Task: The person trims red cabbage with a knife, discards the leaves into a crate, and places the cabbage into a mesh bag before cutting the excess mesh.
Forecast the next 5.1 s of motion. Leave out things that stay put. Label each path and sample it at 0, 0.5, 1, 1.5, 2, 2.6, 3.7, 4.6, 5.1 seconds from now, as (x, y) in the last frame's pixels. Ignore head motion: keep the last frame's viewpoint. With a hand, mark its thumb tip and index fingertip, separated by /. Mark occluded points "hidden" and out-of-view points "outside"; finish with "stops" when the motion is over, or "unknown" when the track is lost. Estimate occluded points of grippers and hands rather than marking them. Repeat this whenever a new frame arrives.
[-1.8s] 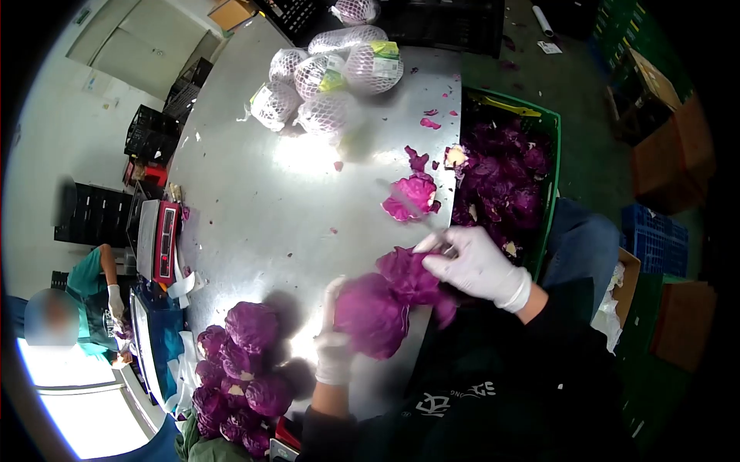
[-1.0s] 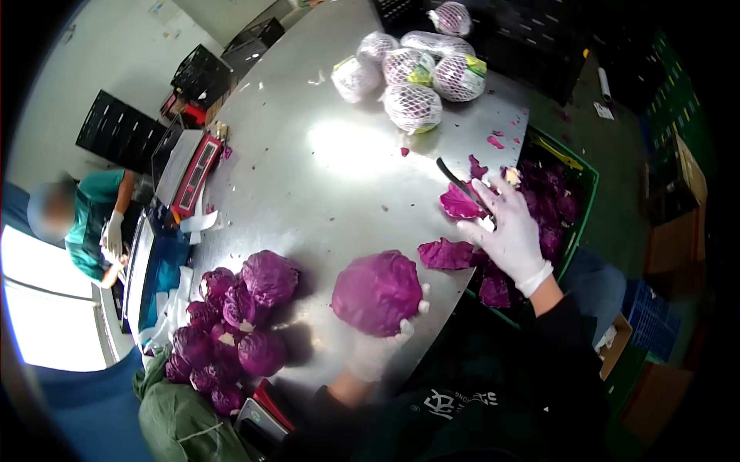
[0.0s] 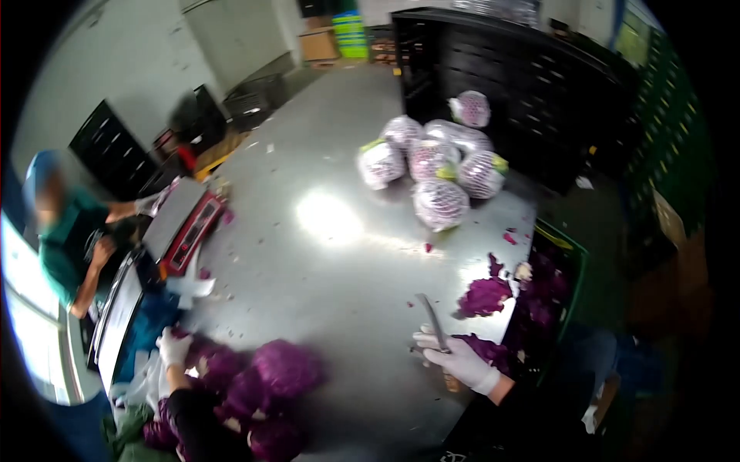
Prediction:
curved knife with wooden handle: (439, 337) (525, 279) (522, 305) (506, 317) (490, 333) (514, 346) (498, 358) (475, 355) (437, 393)
large red cabbage: (194, 350) (101, 322) stops
small red cabbage: (441, 203) (441, 203) (454, 208) (474, 337) (474, 366) (467, 372) (438, 387) (392, 414) (390, 421)
white foam mesh and plastic wrapper: (441, 203) (441, 203) (454, 208) (478, 336) (477, 371) (484, 372) (461, 387) (452, 402) (414, 410)
magenta cabbage leaf: (484, 297) (543, 281) hidden hidden hidden hidden hidden hidden hidden
left hand: (189, 339)/(172, 330) (346, 222)/(326, 191) (440, 205)/(435, 209) (467, 318)/(469, 324) (451, 375)/(451, 377) (470, 380)/(460, 343) (411, 355)/(411, 360) (404, 423)/(375, 388) (411, 422)/(383, 395)
right hand: (427, 354)/(415, 339) (514, 286)/(512, 273) (511, 318)/(503, 309) (490, 331)/(492, 322) (482, 347)/(487, 331) (502, 349)/(492, 354) (480, 361)/(485, 368) (463, 372)/(475, 345) (419, 400)/(420, 396)

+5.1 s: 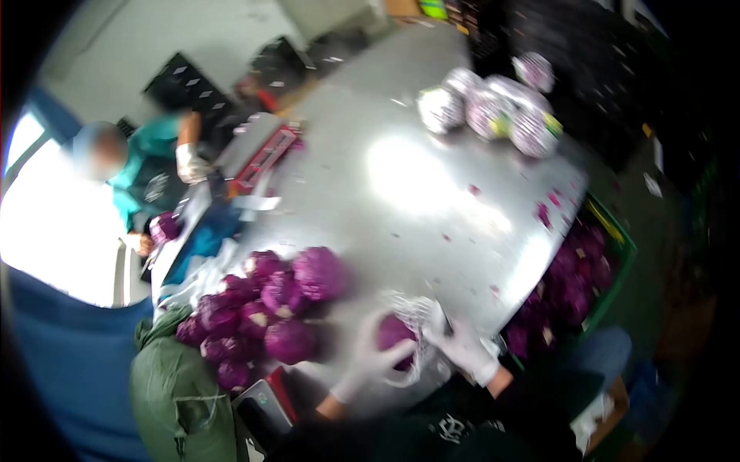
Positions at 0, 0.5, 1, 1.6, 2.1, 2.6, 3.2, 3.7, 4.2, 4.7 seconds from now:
curved knife with wooden handle: (446, 326) (511, 276) hidden hidden hidden hidden (473, 346) (472, 327) (497, 323) (490, 337)
small red cabbage: (395, 340) (383, 322) (428, 310) (449, 327) (436, 323) (443, 339) (451, 337) (444, 343) (452, 327) (466, 329)
white foam mesh and plastic wrapper: (416, 329) (459, 309) (678, 326) (611, 418) (594, 422) stops
cabbage stem slice: hidden hidden hidden hidden hidden hidden (487, 327) (500, 316) stops
left hand: (412, 344)/(394, 308) (367, 318)/(373, 301) (399, 293)/(426, 292) (447, 323)/(453, 291) (441, 342)/(434, 298) (447, 343)/(433, 307) (459, 348)/(443, 305) (442, 366)/(433, 310) (444, 342)/(434, 298) (460, 347)/(464, 300)
right hand: (426, 325)/(430, 326) (498, 292)/(499, 284) (686, 341)/(690, 346) (594, 438)/(591, 446) (630, 445)/(632, 442) (524, 362)/(530, 348) (476, 366)/(481, 360) (470, 345)/(469, 327) (482, 335)/(493, 309) (498, 347)/(489, 335)

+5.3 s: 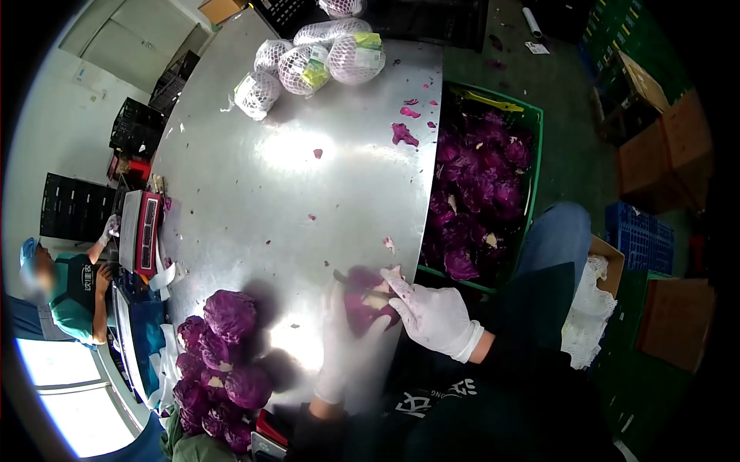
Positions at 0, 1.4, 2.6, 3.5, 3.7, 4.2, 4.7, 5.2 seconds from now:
curved knife with wooden handle: (376, 293) (398, 297) hidden hidden (413, 228) (372, 300) (447, 209) (389, 280)
small red cabbage: (370, 300) (372, 311) (340, 324) (370, 303) (357, 306) (363, 316) (341, 320) (353, 325)
purple outer cabbage leaf: hidden hidden (387, 308) (422, 207) (456, 190) hidden hidden hidden
left hand: (383, 319)/(347, 275) (397, 328)/(345, 292) (360, 334)/(314, 304) (391, 322)/(345, 277) (378, 328)/(320, 289) (378, 329)/(333, 292) (356, 338)/(317, 290) (322, 322)/(326, 292)
right hand: (394, 304)/(386, 272) (392, 315)/(381, 285) (390, 311)/(378, 290) (446, 193)/(450, 198) (405, 250)/(414, 222) (368, 326)/(375, 298) (438, 228)/(446, 206) (376, 295)/(369, 296)

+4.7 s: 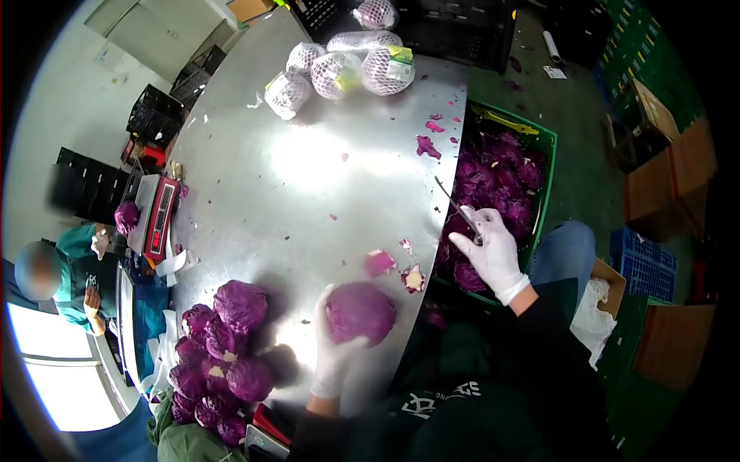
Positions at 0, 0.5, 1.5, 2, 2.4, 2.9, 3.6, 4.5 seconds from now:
curved knife with wooden handle: (465, 218) (408, 280) (400, 275) (371, 264) (414, 217) (423, 218) (401, 232) (422, 270)
small red cabbage: (360, 314) (372, 320) (157, 281) (186, 316) (169, 318) stops
red cabbage: (387, 70) (387, 70) (387, 70) (387, 70) (387, 70) (388, 77) (388, 267) (371, 296)
white foam mesh and plastic wrapper: (387, 70) (387, 70) (387, 70) (387, 70) (387, 70) (388, 77) (388, 267) (371, 296)
small cabbage leaf piece: (379, 262) (379, 262) (379, 262) (391, 252) hidden hidden hidden hidden
left hand: (371, 334)/(335, 286) (340, 315)/(345, 288) (153, 266)/(156, 264) (179, 302)/(166, 309) (251, 132)/(244, 118) (372, 56)/(369, 56) (362, 246)/(375, 254) (312, 261)/(311, 265)
right hand: (455, 235)/(464, 216) (395, 293)/(386, 295) (384, 295)/(381, 286) (356, 282)/(347, 260) (401, 232)/(403, 209) (406, 225)/(400, 212) (384, 259)/(390, 233) (396, 297)/(398, 304)

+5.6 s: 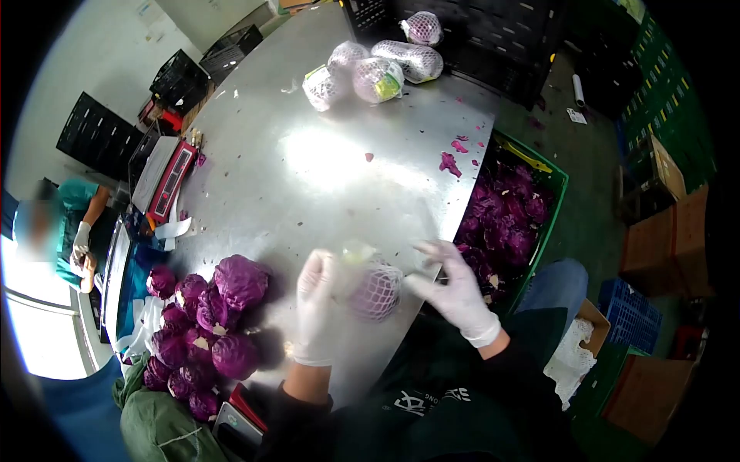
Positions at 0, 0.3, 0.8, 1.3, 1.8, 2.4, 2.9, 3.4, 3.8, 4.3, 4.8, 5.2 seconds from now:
curved knife with wooden handle: (437, 248) (406, 259) (401, 307) (420, 254) (445, 240) (430, 266) (424, 245) (410, 241) (430, 251) (429, 273) (428, 294) (427, 310)
red cabbage: (369, 286) (365, 279) (376, 264) (388, 272) (389, 279) (391, 280) (384, 279) (361, 290) (322, 291) (341, 263) (380, 288) (382, 324)
white foam mesh and plastic wrapper: (369, 284) (366, 277) (378, 264) (390, 271) (390, 279) (391, 278) (382, 261) (379, 261) (388, 277) (566, 366) (571, 351) (571, 351)
left hand: (326, 252)/(333, 276) (375, 291)/(373, 292) (368, 262)/(363, 261) (353, 252)/(369, 261) (332, 292)/(342, 283) (387, 302)/(366, 249) (404, 292)/(383, 249) (369, 322)/(334, 272) (281, 288)/(307, 265) (305, 264)/(329, 238) (393, 318)/(379, 279) (389, 350)/(379, 297)
right hand: (411, 275)/(413, 253) (381, 274)/(387, 258) (384, 311)/(392, 310) (407, 265)/(415, 257) (443, 252)/(447, 241) (427, 264)/(429, 267) (425, 261)/(419, 245) (393, 243)/(390, 242) (405, 256)/(398, 252) (578, 378)/(597, 374) (439, 302)/(439, 287) (425, 326)/(424, 297)

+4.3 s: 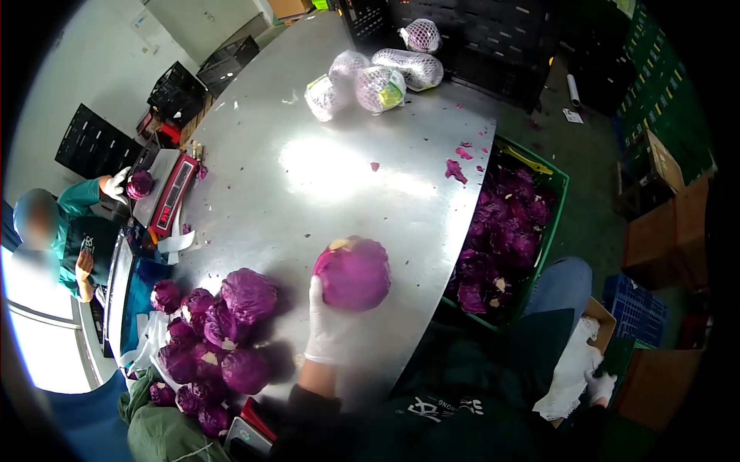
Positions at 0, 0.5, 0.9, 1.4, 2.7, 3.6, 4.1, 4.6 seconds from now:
curved knife with wooden handle: (442, 279) (441, 300) (441, 317) (427, 325) (412, 295) (402, 291) (435, 245) (412, 273)
red cabbage: (353, 274) (401, 297) (402, 331) (402, 321) (390, 305) (387, 301) (391, 307) (411, 291)
white foam mesh and plastic wrapper: (576, 364) (583, 347) stops
torn cabbage leaf: hidden hidden hidden hidden hidden (389, 271) (416, 257) (436, 249)
left hand: (319, 276)/(341, 249) (408, 325)/(395, 288) (405, 358)/(392, 306) (411, 343)/(385, 293) (400, 319)/(367, 275) (400, 307)/(365, 274) (401, 328)/(371, 273) (424, 316)/(398, 250)
right hand: (588, 374)/(607, 369) (453, 308)/(452, 293) (440, 332)/(438, 304) (445, 339)/(444, 332) (416, 306)/(413, 272) (414, 300)/(408, 269) (429, 257)/(434, 234) (421, 281)/(425, 257)

